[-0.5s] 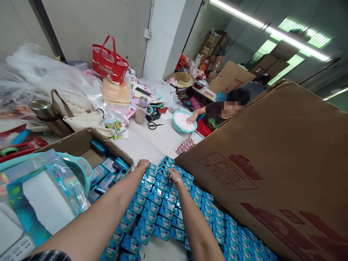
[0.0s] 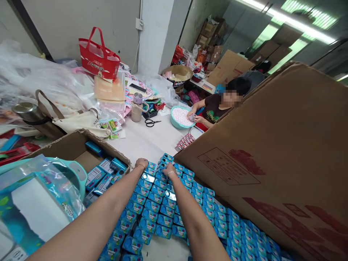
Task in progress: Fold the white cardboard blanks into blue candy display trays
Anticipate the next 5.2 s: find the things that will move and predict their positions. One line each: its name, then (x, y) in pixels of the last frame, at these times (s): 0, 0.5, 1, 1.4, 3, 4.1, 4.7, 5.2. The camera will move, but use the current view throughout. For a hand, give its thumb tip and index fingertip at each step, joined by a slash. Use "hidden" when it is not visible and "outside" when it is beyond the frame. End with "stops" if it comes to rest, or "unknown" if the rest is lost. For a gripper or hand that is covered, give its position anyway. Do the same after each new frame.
handful of blue metal caps: (169, 171) (169, 170) (168, 165) (163, 164) hidden hidden hidden hidden
left hand: (149, 160)/(147, 160) (148, 161)/(146, 158) (161, 161)/(162, 160) (165, 156)/(166, 158) unknown

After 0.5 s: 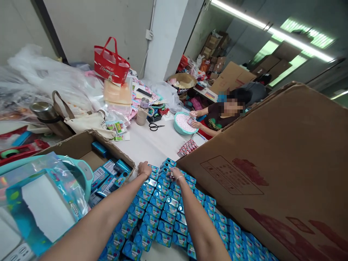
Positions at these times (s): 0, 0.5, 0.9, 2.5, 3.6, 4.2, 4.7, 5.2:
handful of blue metal caps: (171, 174) (171, 170) (166, 168) hidden hidden hidden hidden hidden
left hand: (151, 165)/(149, 162) (164, 165)/(164, 164) (168, 160)/(169, 162) unknown
right hand: (168, 170)/(169, 170) (170, 163)/(169, 164) (167, 164)/(166, 163) (167, 171)/(170, 169) (165, 170)/(166, 165) (167, 166)/(168, 163) outside outside

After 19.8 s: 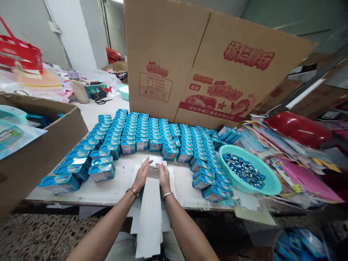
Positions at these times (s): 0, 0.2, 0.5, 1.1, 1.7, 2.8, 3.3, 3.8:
white and blue display tray blank: (151, 209) (152, 208) (154, 207) (141, 199) (142, 197) (154, 188) (146, 202) (145, 202)
left hand: (149, 164)/(153, 162) (149, 163)/(150, 158) (150, 164)/(151, 158) (146, 182)/(149, 174) (141, 186)/(142, 183) (142, 163)/(135, 152) (140, 170)/(141, 168) (139, 168)/(142, 165)
right hand: (162, 164)/(157, 166) (156, 169)/(155, 169) (153, 172)/(153, 169) unknown

